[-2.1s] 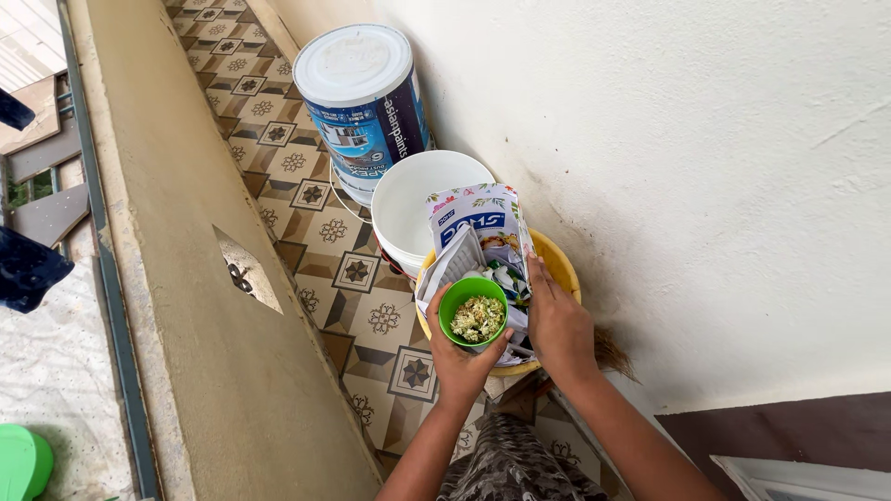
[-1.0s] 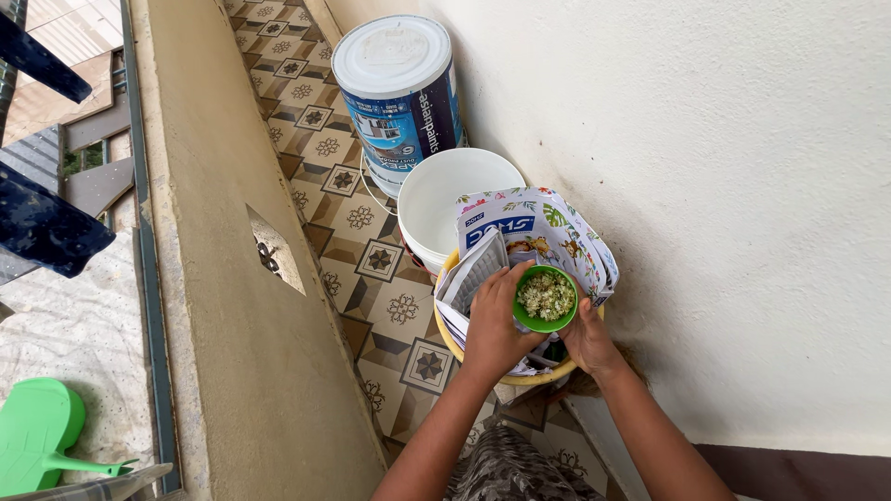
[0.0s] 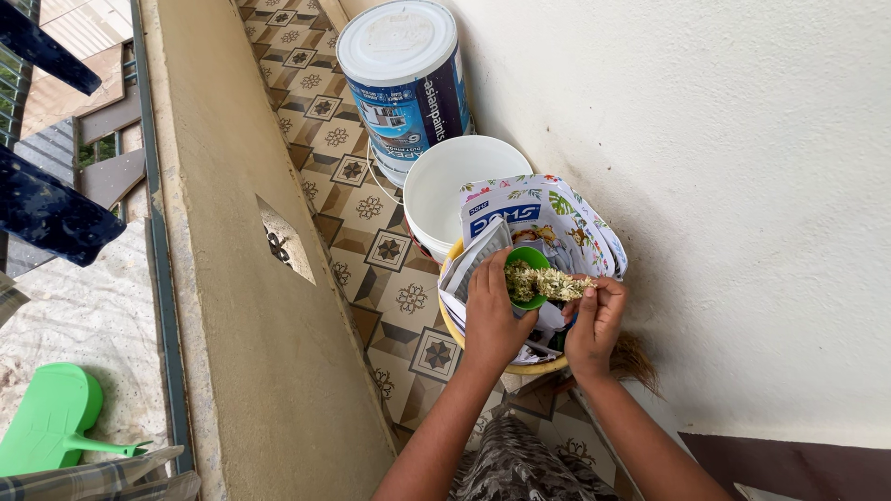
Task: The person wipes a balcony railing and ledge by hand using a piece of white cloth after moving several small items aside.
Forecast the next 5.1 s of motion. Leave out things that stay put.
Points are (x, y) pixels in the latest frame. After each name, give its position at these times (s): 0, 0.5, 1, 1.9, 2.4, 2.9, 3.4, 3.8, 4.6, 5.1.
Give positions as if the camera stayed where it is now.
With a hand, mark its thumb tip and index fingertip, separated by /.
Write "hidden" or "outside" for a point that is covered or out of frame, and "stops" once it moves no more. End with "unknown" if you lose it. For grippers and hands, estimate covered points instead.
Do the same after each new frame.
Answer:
wilted jasmine flower garland: (546, 284) (538, 285) (534, 283) (526, 283) (530, 281) (529, 283) (528, 283) (522, 284) (529, 277) (542, 280)
left hand: (534, 307)/(507, 248) (538, 305)/(499, 246) (533, 300)/(487, 247) (528, 303)/(485, 249) (526, 300)/(485, 249) (525, 302)/(486, 249) (523, 299)/(486, 248) (523, 301)/(492, 250) (523, 295)/(483, 246) (524, 293)/(483, 247)
right hand: (589, 291)/(591, 284) (551, 302)/(557, 283) (570, 286)/(567, 290) (557, 296)/(565, 279) (568, 288)/(570, 281) (559, 290)/(562, 281) (559, 291)/(560, 286) (534, 296)/(531, 281) (561, 289)/(561, 280) (563, 294)/(571, 283)

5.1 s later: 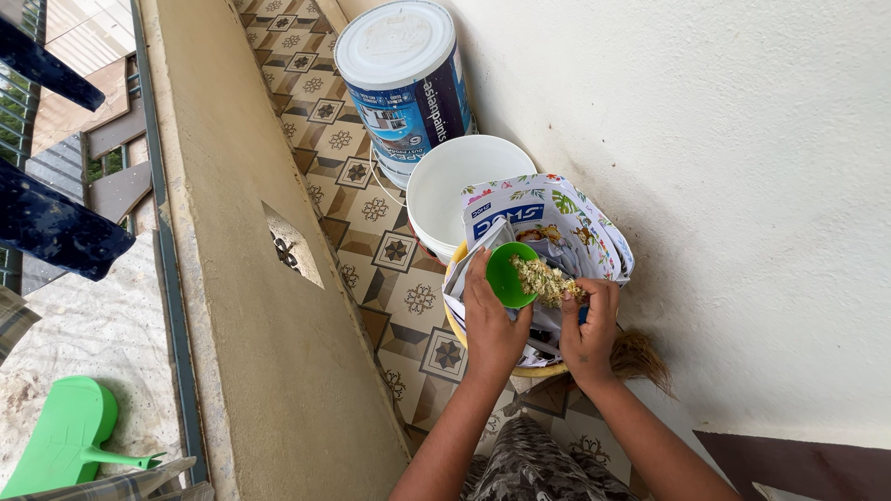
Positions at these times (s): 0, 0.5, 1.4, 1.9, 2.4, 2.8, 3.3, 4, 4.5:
green plastic cup: (514, 274) (513, 276) (538, 290) (526, 297) (545, 296) (536, 296) (529, 290) (526, 304) (488, 291)
wilted jasmine flower garland: (547, 281) (556, 299) hidden hidden hidden hidden hidden hidden hidden
left hand: (529, 295)/(485, 251) (529, 297)/(482, 252) (535, 322)/(521, 262) (495, 308)/(479, 259) (529, 325)/(531, 264) (534, 327)/(511, 266) (527, 314)/(501, 258) (515, 337)/(503, 276) (482, 328)/(454, 290)
right hand: (569, 294)/(577, 283) (552, 309)/(564, 276) (580, 290)/(552, 258) (513, 319)/(542, 268) (585, 283)/(542, 283) (579, 290)/(542, 297) (556, 302)/(548, 267) (549, 310)/(540, 271) (483, 319)/(502, 260)

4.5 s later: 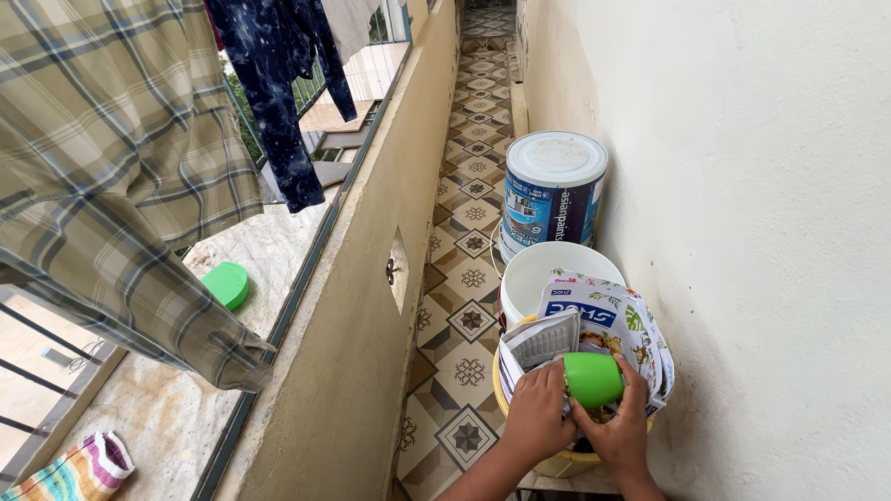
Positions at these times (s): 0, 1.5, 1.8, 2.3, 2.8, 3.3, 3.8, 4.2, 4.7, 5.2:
green plastic cup: (593, 379) (610, 367) (599, 385) (582, 362) (592, 368) (580, 364) (558, 350) (551, 348) (551, 338) (555, 345)
left hand: (574, 409)/(563, 362) (594, 400)/(569, 320) (601, 417)/(591, 340) (602, 395)/(563, 334) (587, 370)/(558, 389) (559, 374)/(573, 339) (577, 371)/(539, 323) (569, 365)/(531, 322) (570, 359)/(526, 323) (573, 368)/(535, 319)
right hand: (576, 401)/(619, 358) (613, 381)/(639, 343) (632, 380)/(627, 344) (634, 372)/(609, 344) (586, 388)/(609, 350) (569, 369)/(593, 350) (590, 370)/(593, 351) (573, 371)/(572, 386) (566, 374)/(569, 376) (564, 375)/(569, 364)

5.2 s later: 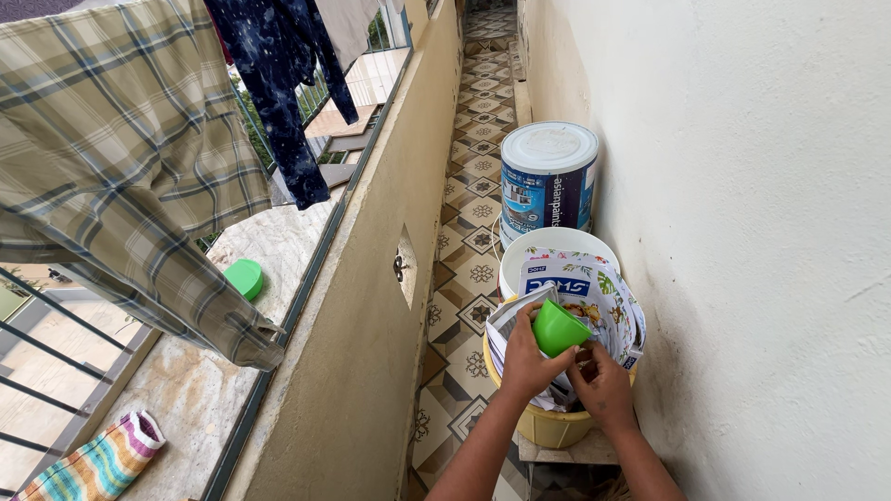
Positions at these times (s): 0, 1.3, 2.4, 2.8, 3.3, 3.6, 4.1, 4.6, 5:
green plastic cup: (558, 328) (570, 349) (561, 342) (556, 341) (561, 342) (560, 339) (575, 352) (580, 357) (566, 352)
left hand: (575, 349)/(540, 304) (554, 364)/(554, 312) (574, 365)/(539, 318) (576, 361)/(536, 320) (579, 359)/(535, 321) (578, 359)/(533, 328) (585, 376)/(553, 315) (602, 386)/(556, 334) (581, 365)/(545, 334)
right hand: (567, 358)/(574, 349) (558, 375)/(588, 327) (578, 371)/(592, 337) (584, 368)/(597, 340) (575, 372)/(595, 341) (583, 368)/(600, 347) (596, 367)/(593, 347) (573, 387)/(599, 345) (570, 386)/(581, 366)

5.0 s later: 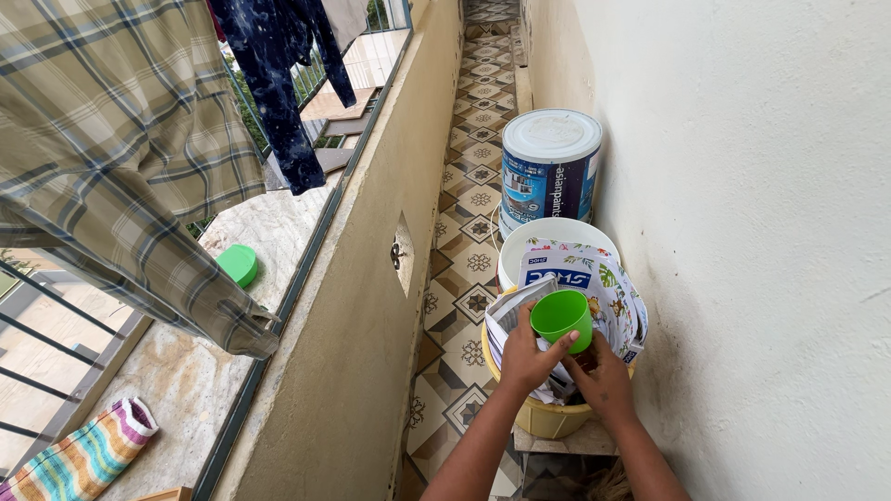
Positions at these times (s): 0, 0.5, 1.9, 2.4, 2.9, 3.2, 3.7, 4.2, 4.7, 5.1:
green plastic cup: (561, 321) (554, 319) (573, 332) (578, 336) (570, 339) (540, 314) (546, 322) (550, 322) (566, 330) (575, 330)
left hand: (576, 334)/(541, 305) (560, 328)/(540, 302) (564, 317)/(534, 303) (558, 343)/(579, 316) (566, 363)/(563, 311) (551, 324)/(522, 295) (560, 334)/(524, 301) (564, 335)/(527, 304) (574, 347)/(544, 307) (575, 362)/(549, 307)
right hand: (564, 354)/(576, 336) (567, 356)/(572, 344) (559, 351)/(592, 312) (564, 350)/(591, 317) (584, 343)/(586, 322) (587, 344)/(590, 323) (579, 343)/(585, 325) (577, 344)/(584, 326) (598, 343)/(580, 330) (578, 348)/(587, 325)

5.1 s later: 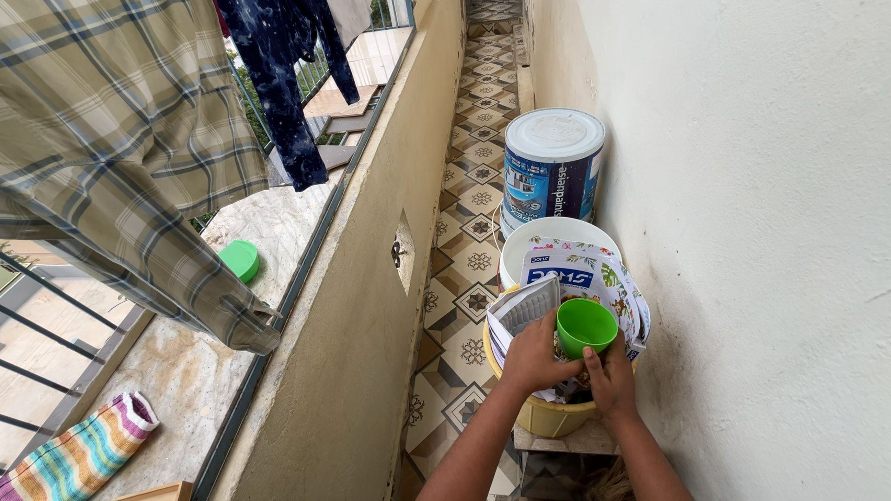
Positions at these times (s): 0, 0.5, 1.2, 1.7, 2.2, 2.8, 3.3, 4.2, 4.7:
left hand: (585, 360)/(559, 305) (587, 358)/(554, 303) (597, 361)/(554, 302) (589, 347)/(555, 307) (568, 330)/(561, 319) (578, 334)/(548, 306) (585, 342)/(551, 313) (580, 333)/(542, 296) (564, 323)/(552, 327)
right hand: (588, 346)/(596, 324) (588, 346)/(594, 323) (614, 340)/(601, 325) (597, 347)/(600, 322) (599, 351)/(599, 319) (592, 341)/(611, 311) (594, 344)/(599, 314) (580, 344)/(606, 312) (572, 343)/(612, 308)

